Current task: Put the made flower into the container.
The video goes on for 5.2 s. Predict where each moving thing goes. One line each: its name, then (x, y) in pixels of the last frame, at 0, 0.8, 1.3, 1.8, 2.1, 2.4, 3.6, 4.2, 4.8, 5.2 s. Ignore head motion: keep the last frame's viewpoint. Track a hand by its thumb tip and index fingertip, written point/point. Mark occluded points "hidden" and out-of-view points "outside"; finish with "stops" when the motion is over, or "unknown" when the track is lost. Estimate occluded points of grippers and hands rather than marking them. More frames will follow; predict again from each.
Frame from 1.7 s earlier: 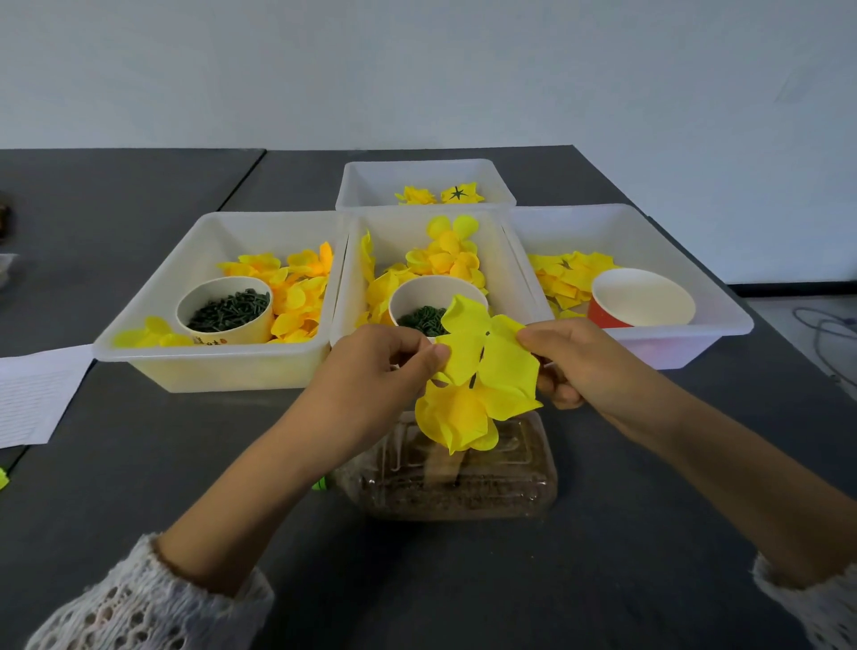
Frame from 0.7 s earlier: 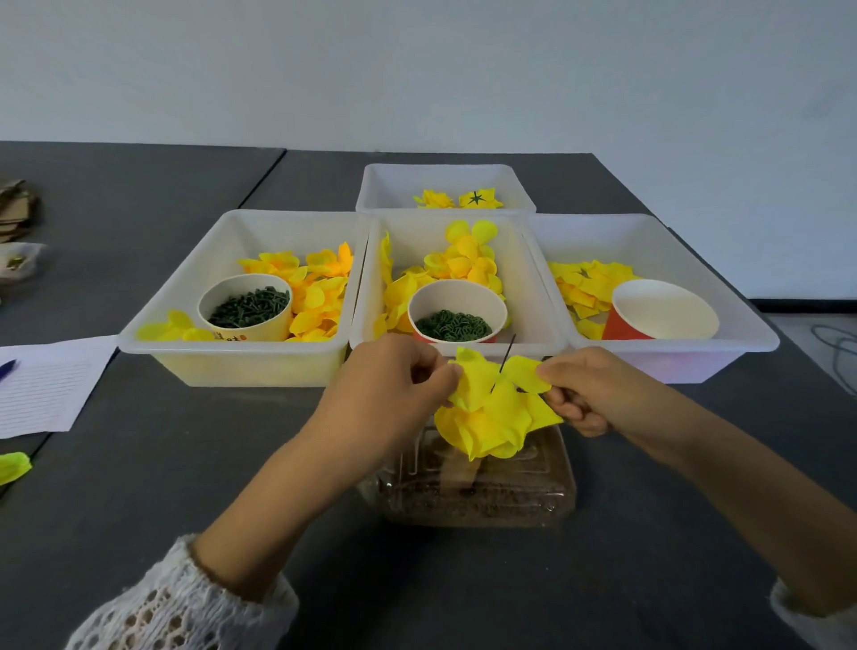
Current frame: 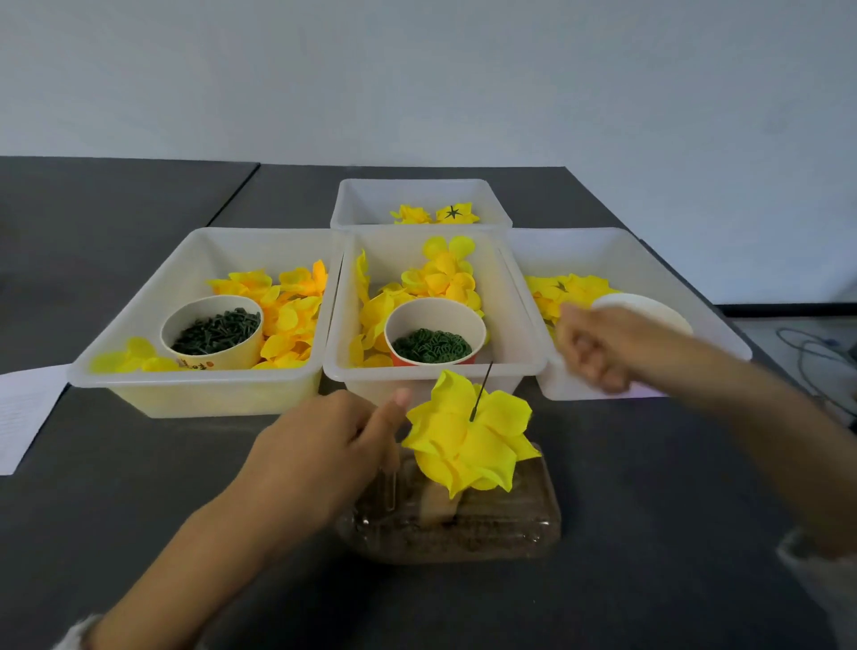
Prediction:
pointed yellow petal layer: hidden (591, 273) (604, 274) (587, 276) (596, 260) (575, 256) (492, 376) (488, 381) (474, 426) (482, 428)
left hand: (404, 386)/(402, 452) (368, 335)/(366, 383) (410, 331)/(421, 383) (419, 328)/(430, 386) (429, 323)/(441, 383) (429, 330)/(449, 373) (444, 367)/(442, 437) (442, 377)/(434, 441) (433, 420)/(413, 475) (435, 402)/(380, 455)
right hand: (547, 309)/(573, 363) (604, 258)/(601, 252) (593, 260)/(610, 261) (602, 233)/(629, 265) (622, 227)/(649, 252) (606, 223)/(633, 266) (514, 325)/(543, 359) (505, 338)/(529, 379) (497, 382)/(523, 421) (514, 360)/(533, 407)

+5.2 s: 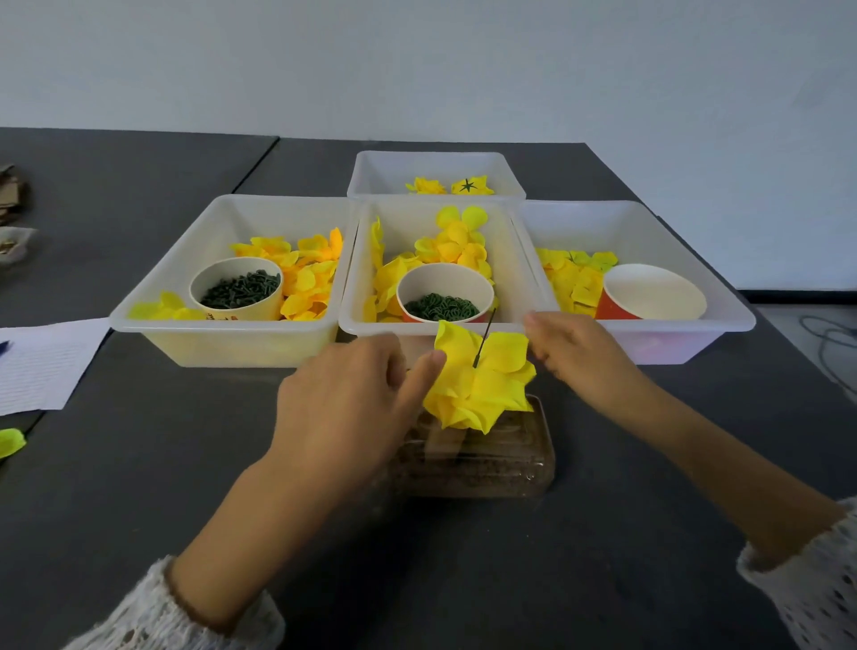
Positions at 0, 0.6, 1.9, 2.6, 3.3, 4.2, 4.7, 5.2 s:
yellow fabric rose: (477, 383) (477, 383) (477, 383) (477, 383) (477, 383) (464, 389) (588, 273) (449, 547)
green star-shaped calyx: hidden hidden (501, 282) (490, 320) (471, 357) (463, 380) hidden hidden
left hand: (440, 343)/(389, 390) (484, 443)/(510, 352) (478, 436)/(508, 360) (480, 437)/(508, 360) (485, 444)/(517, 369) (479, 415)/(511, 400) (556, 475)/(522, 329) (432, 527)/(466, 458)
right hand: (517, 315)/(534, 359) (621, 302)/(621, 301) (512, 282)/(511, 280) (500, 316)/(491, 306) (468, 349)/(475, 349) (456, 361)/(472, 372) (590, 246)/(544, 223) (584, 510)/(565, 486)

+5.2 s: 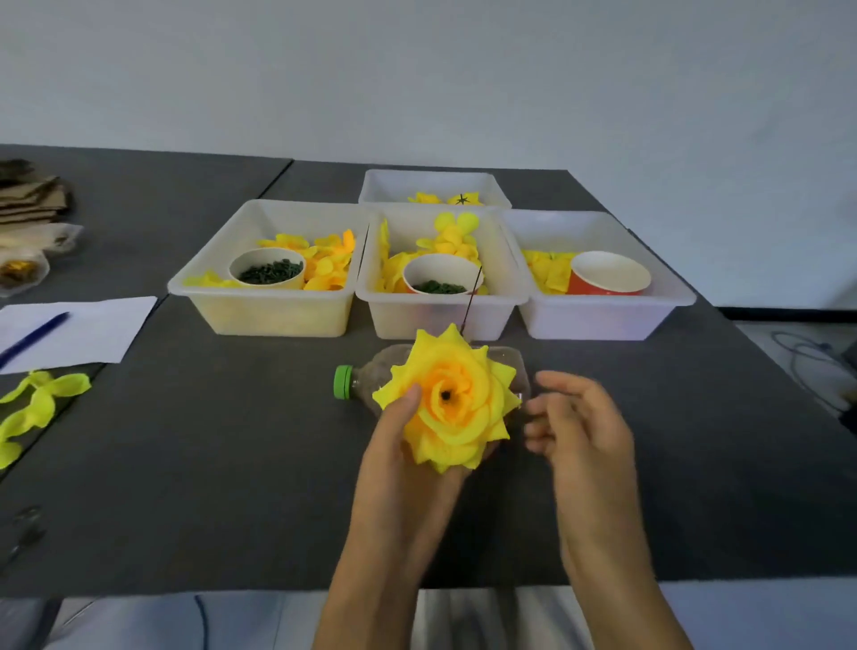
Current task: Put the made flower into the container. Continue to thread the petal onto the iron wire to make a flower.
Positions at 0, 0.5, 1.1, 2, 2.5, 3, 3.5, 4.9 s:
yellow fabric rose: (447, 398) (437, 465) (431, 477) (419, 469) (436, 465) (426, 330) (455, 185) (432, 186)
left hand: (436, 383)/(459, 361) (424, 463)/(477, 447) (400, 468)/(459, 454) (423, 498)/(454, 457) (414, 461)/(459, 435) (380, 285)/(438, 294) (336, 214)/(345, 204) (273, 265)/(265, 264)
right hand: (543, 393)/(529, 374) (416, 480)/(437, 403) (417, 487)/(446, 434) (403, 479)/(428, 447) (423, 501)/(425, 441) (426, 290)/(432, 218) (451, 162)/(455, 182) (528, 332)/(509, 333)

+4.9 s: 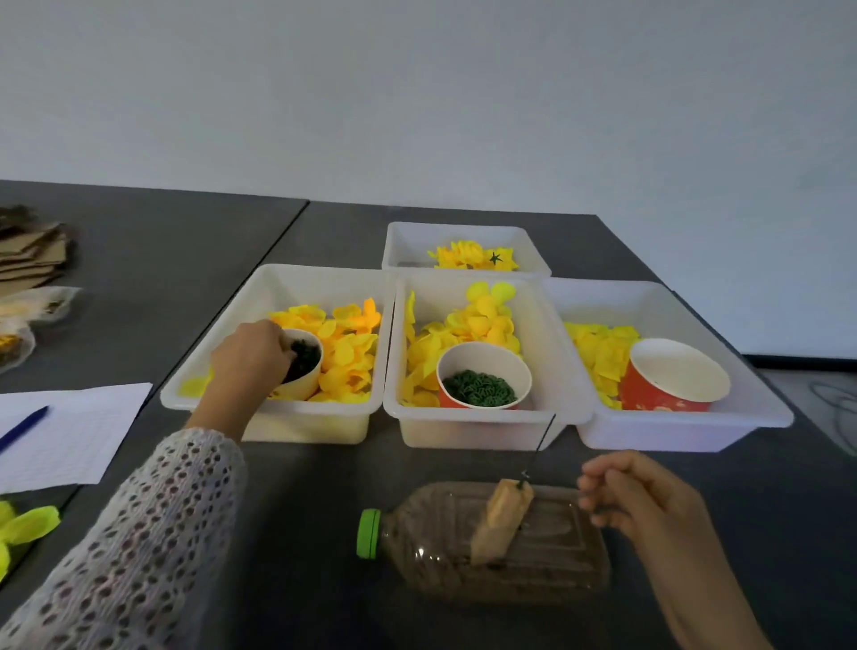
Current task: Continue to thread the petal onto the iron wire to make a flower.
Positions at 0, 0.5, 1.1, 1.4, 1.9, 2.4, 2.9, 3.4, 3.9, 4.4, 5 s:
small dark green plastic pin: hidden (363, 318) (567, 401) (559, 395) (557, 404) (551, 406) (528, 466) (522, 481) stops
small yellow four-lobed petal: hidden hidden hidden hidden hidden hidden hidden hidden hidden (398, 328) (578, 425)
left hand: (286, 351)/(277, 348) (375, 314)/(373, 319) (569, 408)/(575, 410) (563, 399)/(560, 406) (561, 409)/(562, 417) (560, 407)/(553, 415) (536, 465)/(533, 472) (363, 345)/(369, 331) (350, 337)/(363, 331) (384, 275)/(382, 284) (536, 361)/(543, 379)
right hand: (604, 479)/(583, 482) (591, 486)/(568, 489) (524, 522)/(523, 493) (519, 528)/(521, 498) (516, 530)/(520, 499) (516, 530)/(521, 497) (520, 534)/(527, 501) (524, 533)/(528, 497) (524, 533)/(526, 497) (512, 505)/(511, 471) (574, 409)/(555, 411)

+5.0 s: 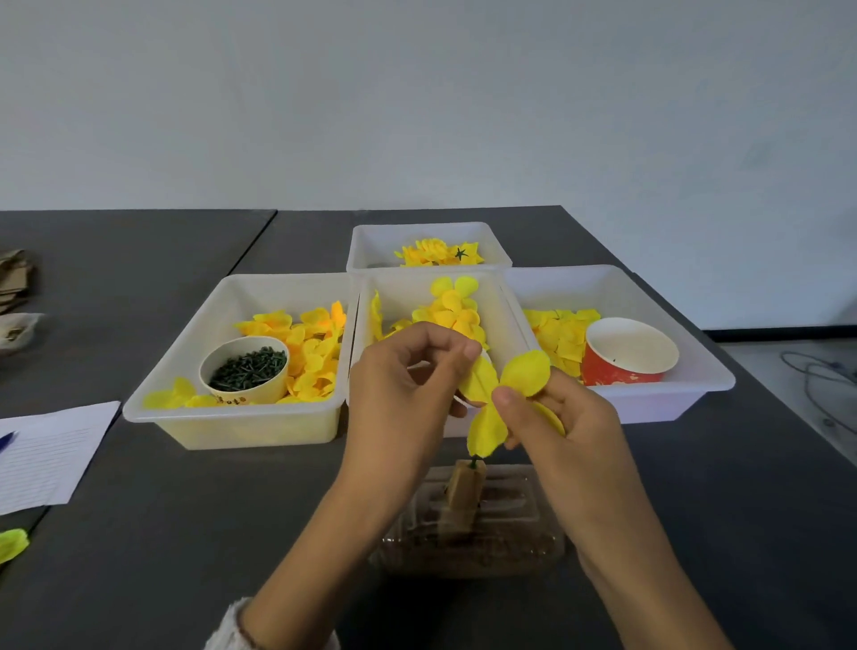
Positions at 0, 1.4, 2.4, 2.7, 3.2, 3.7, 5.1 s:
small yellow four-lobed petal: (506, 398) (485, 402) (490, 395) (487, 392) (477, 454) stops
left hand: (469, 343)/(475, 359) (467, 378)/(465, 356) (479, 375)/(466, 352) (473, 377)/(460, 358) (465, 435)/(450, 409) (502, 433)/(510, 433) (504, 451)/(465, 474)
right hand: (498, 383)/(484, 387) (496, 395)/(505, 386) (506, 391)/(491, 407) (508, 387)/(480, 391) (484, 442)/(494, 473) (478, 333)/(477, 345) (430, 375)/(424, 371)

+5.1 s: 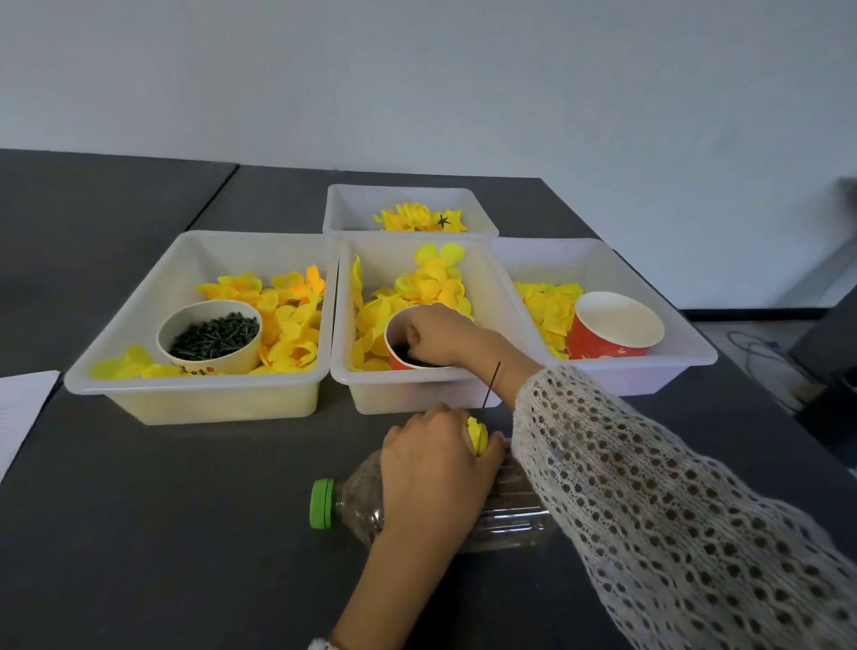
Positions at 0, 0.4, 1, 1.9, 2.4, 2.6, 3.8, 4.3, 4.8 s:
small yellow four-lobed petal: (477, 436) (477, 435) (476, 435) (477, 435) (478, 435) (478, 435) (480, 439) (478, 439) (484, 454)
small green plastic ring cap: hidden hidden (455, 320) (497, 365) (479, 415) (477, 418) (479, 431) (479, 431) hidden
rounded yellow five-lobed petal: hidden hidden hidden hidden hidden hidden (429, 274) (445, 265) (486, 261)
left hand: (502, 425)/(464, 450) (502, 422)/(468, 440) (501, 421)/(469, 440) (499, 422)/(462, 449) (498, 425)/(468, 443) (495, 423)/(470, 440) (504, 431)/(478, 438) (506, 444)/(478, 452) (489, 401)/(462, 359)
right hand: (417, 346)/(413, 341) (429, 337)/(439, 335) (453, 316)/(449, 311) (490, 352)/(486, 350) (479, 384)/(487, 396) (464, 408)/(476, 415) (432, 293)/(436, 279) (448, 260)/(463, 259) (488, 249)/(479, 260)

